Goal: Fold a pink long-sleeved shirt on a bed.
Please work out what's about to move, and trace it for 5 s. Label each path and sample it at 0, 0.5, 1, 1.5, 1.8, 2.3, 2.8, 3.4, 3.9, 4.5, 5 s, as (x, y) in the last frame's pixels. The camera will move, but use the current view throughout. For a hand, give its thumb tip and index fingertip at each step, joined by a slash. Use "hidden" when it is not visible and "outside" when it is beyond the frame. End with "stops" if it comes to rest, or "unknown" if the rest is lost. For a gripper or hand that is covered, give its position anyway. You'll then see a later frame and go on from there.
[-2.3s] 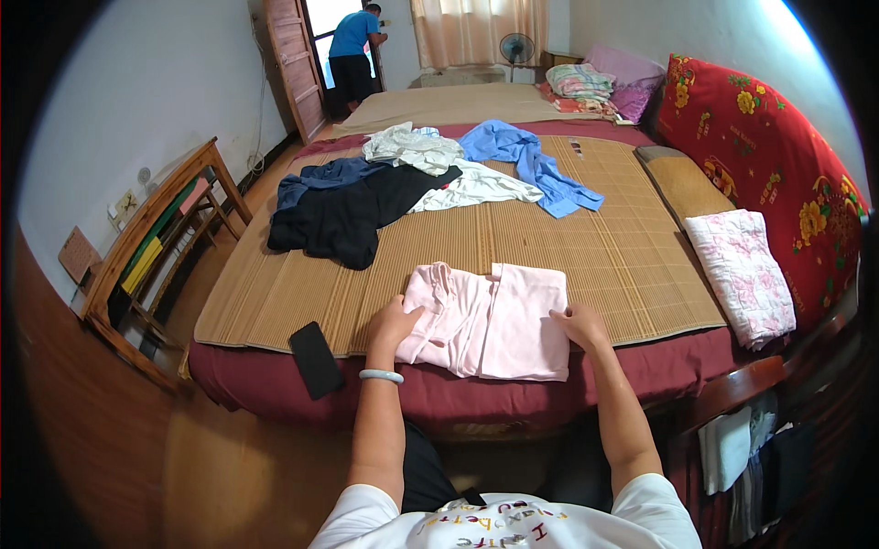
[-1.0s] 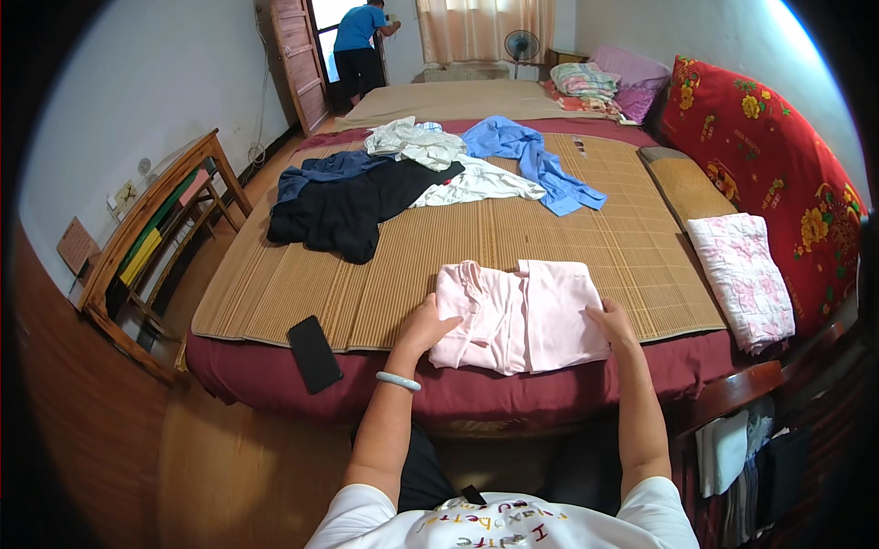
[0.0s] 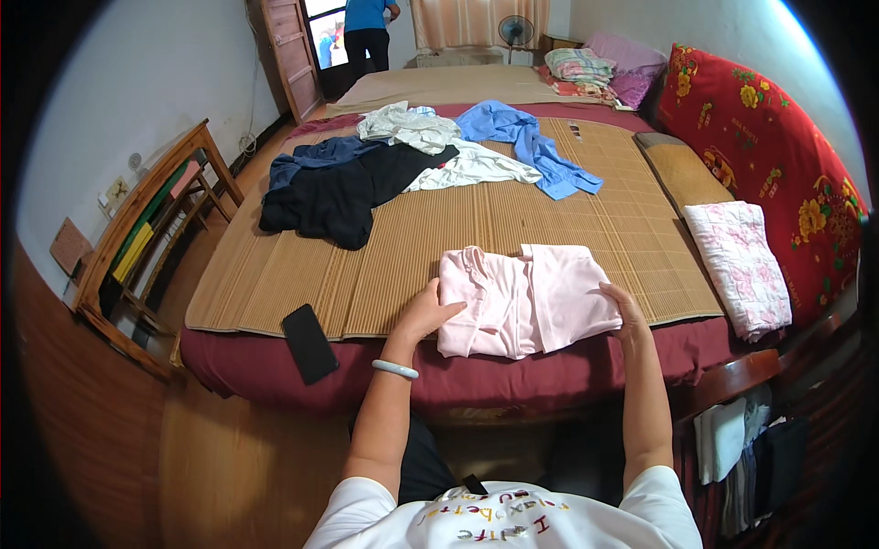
pink long-sleeved shirt: (526, 301) (502, 294) (481, 289) (482, 291) (484, 292) (483, 291) (487, 298) (487, 305) (488, 301) (491, 292) (496, 289)
left hand: (462, 306)/(445, 280) (454, 285)/(443, 278) (452, 289)/(450, 287) (455, 296)/(442, 279) (518, 334)/(513, 301) (529, 357)/(523, 353) (522, 334)/(516, 330) (497, 338)/(475, 318) (501, 346)/(477, 317) (460, 306)/(452, 294) (505, 304)/(496, 279)
right hand: (601, 284)/(591, 289) (532, 266)/(529, 246) (465, 349)/(459, 313) (477, 345)/(470, 331) (522, 253)/(521, 247) (512, 212)/(503, 220) (495, 220)/(499, 222) (452, 244)/(467, 244) (458, 273)/(453, 252) (495, 248)/(504, 230) (536, 264)/(553, 252)

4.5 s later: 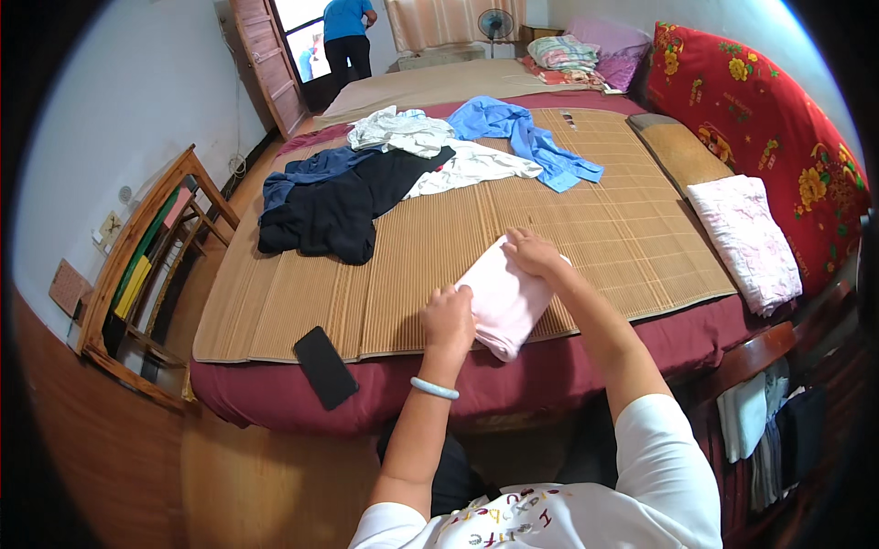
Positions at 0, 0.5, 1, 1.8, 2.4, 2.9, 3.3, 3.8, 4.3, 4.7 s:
left hand: (476, 313)/(466, 301) (522, 306)/(511, 282) (499, 311)/(476, 280) (472, 331)/(473, 316) (467, 329)/(470, 319) (454, 321)/(461, 319) (468, 335)/(467, 328) (500, 310)/(480, 277) (514, 304)/(495, 273) (494, 298)/(472, 270)
right hand: (504, 248)/(510, 229) (548, 261)/(563, 246) (518, 282)/(527, 257) (570, 316)/(580, 311) (565, 318)/(576, 313) (576, 315)/(584, 310) (584, 293)/(588, 291) (516, 294)/(527, 264) unknown

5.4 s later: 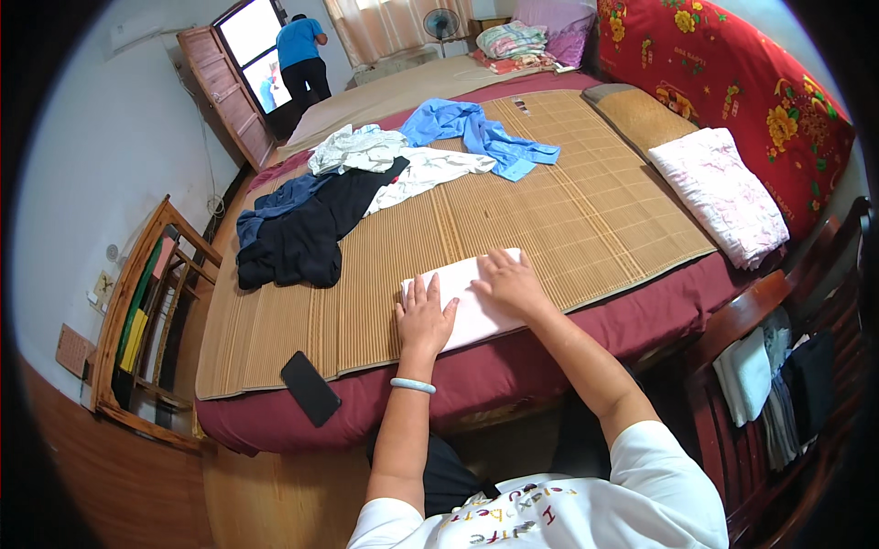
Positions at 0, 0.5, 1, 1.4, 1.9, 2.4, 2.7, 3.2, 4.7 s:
pink long-sleeved shirt: (468, 302) (466, 318) (463, 326) stops
left hand: (455, 302)/(432, 276) (454, 314)/(427, 288) (454, 307)/(432, 285) (444, 307)/(424, 288) (439, 307)/(423, 287) (458, 308)/(446, 286) (440, 307)/(419, 288) (453, 308)/(435, 283) (441, 309)/(417, 289)
right hand: (475, 284)/(485, 256) (484, 294)/(497, 263) (481, 302)/(492, 272) (457, 317)/(458, 285) (485, 293)/(495, 270) (465, 309)/(466, 282) (477, 302)/(485, 272) (485, 297)/(492, 266) (482, 303)/(492, 271)

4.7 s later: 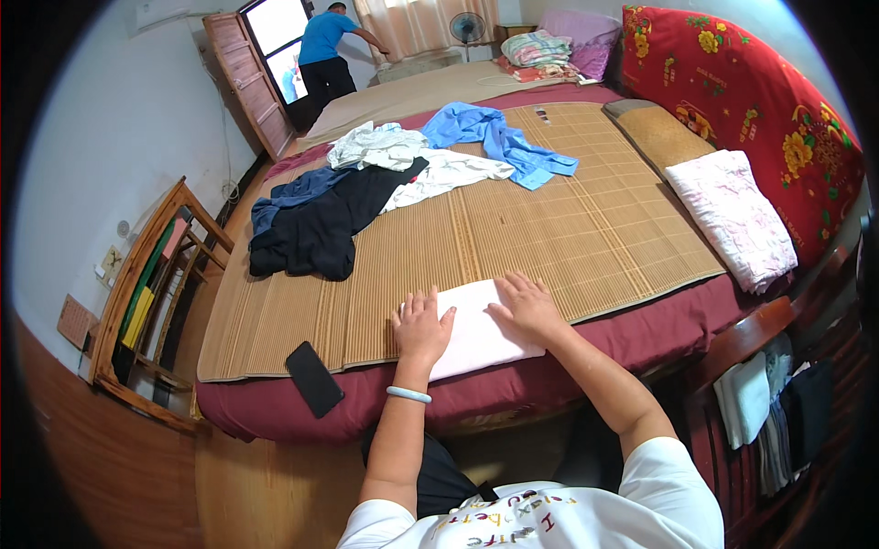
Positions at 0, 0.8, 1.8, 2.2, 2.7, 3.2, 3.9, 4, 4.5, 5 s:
left hand: (451, 311)/(428, 289) (462, 315)/(446, 291) (467, 314)/(455, 290) (442, 313)/(420, 293) (441, 312)/(417, 293) (463, 316)/(448, 292) (462, 314)/(438, 288) (481, 321)/(455, 293) unknown
right hand: (492, 308)/(504, 277) (465, 331)/(469, 299) (476, 318)/(477, 291) (492, 301)/(502, 275) (498, 298)/(508, 273) (478, 316)/(484, 288) (507, 291)/(519, 271) (508, 289)/(519, 270) (588, 324)/(595, 331) (596, 400)/(581, 406)

